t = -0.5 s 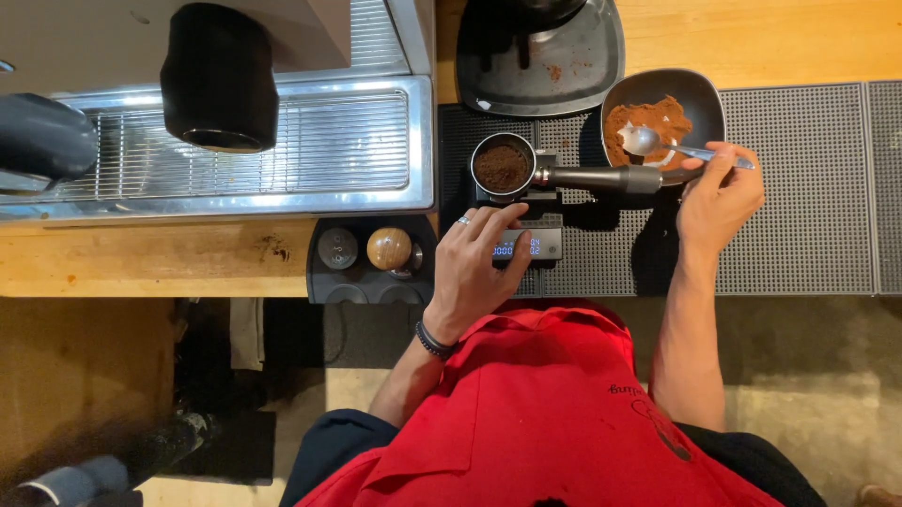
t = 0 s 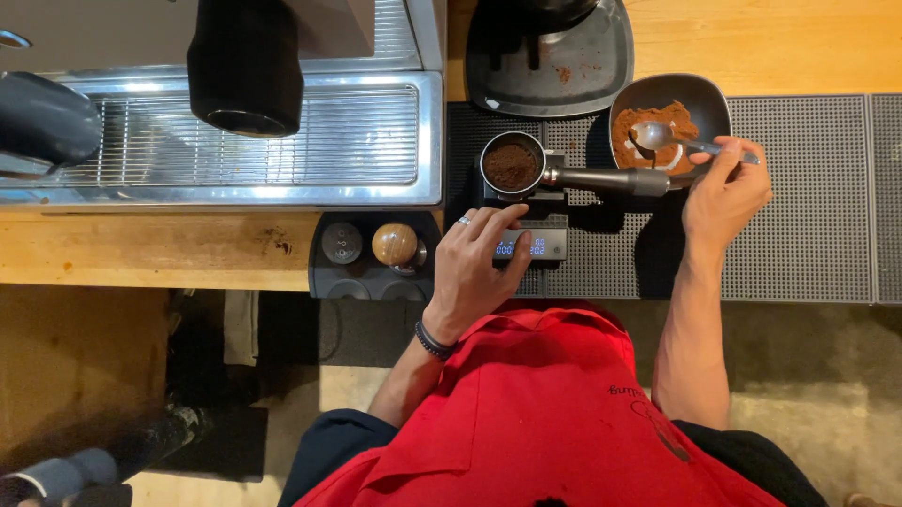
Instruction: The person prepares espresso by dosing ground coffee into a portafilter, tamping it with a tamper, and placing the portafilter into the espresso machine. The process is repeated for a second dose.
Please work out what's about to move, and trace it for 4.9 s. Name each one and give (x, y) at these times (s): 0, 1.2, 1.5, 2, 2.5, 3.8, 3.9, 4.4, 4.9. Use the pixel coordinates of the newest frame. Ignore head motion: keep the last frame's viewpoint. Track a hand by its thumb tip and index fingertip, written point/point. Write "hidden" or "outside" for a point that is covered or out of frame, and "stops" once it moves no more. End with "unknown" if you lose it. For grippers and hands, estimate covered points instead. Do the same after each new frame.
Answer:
metal spoon: (684, 142) (586, 156) (675, 140) (664, 172) (640, 154) (640, 154) (640, 154) hidden hidden
black-handled portafilter: (565, 176) (565, 176) (565, 176) (565, 176) (565, 176) (378, 314) (357, 326) (338, 332) (336, 345)
metal dosing ring: (512, 162) (512, 162) (512, 162) (512, 162) (512, 162) (362, 276) (344, 289) (337, 297) (342, 299)
left hand: (528, 233)/(525, 208) (498, 226)/(493, 202) (509, 228)/(504, 205) (562, 248)/(566, 229) (526, 266)/(525, 245) (388, 390)/(395, 345) (369, 375)/(378, 364) (363, 331)/(377, 350) (353, 340)/(357, 351)
right hand: (738, 143)/(697, 156) (633, 168)/(616, 155) (738, 147)/(715, 146) (689, 195)/(690, 187) (586, 199)/(583, 151) (386, 351)/(388, 345) (362, 363)/(367, 356) (327, 372)/(342, 345) (294, 341)/(317, 277)

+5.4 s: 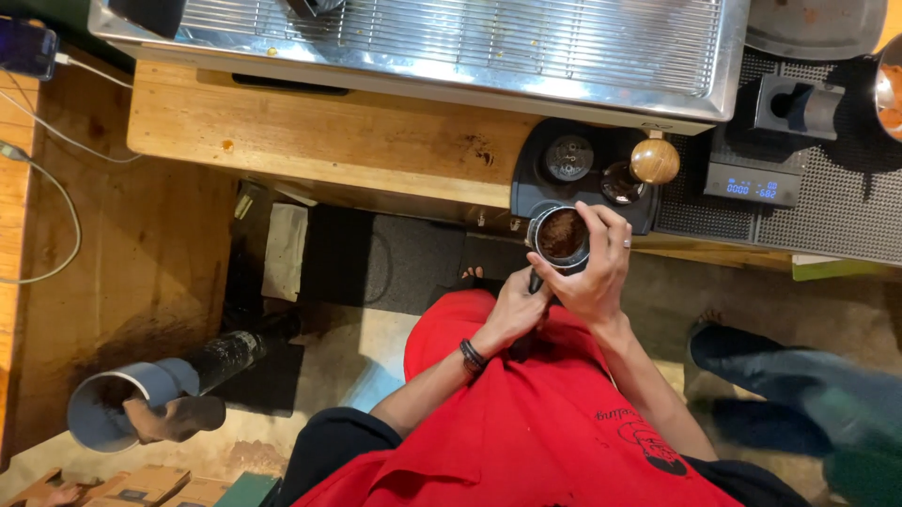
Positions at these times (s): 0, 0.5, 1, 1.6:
metal dosing ring: (562, 234) (560, 233) (557, 226) (495, 173)
right hand: (529, 254)/(580, 203) (529, 251)/(577, 202) (533, 246)/(569, 196) (482, 196)/(499, 144)

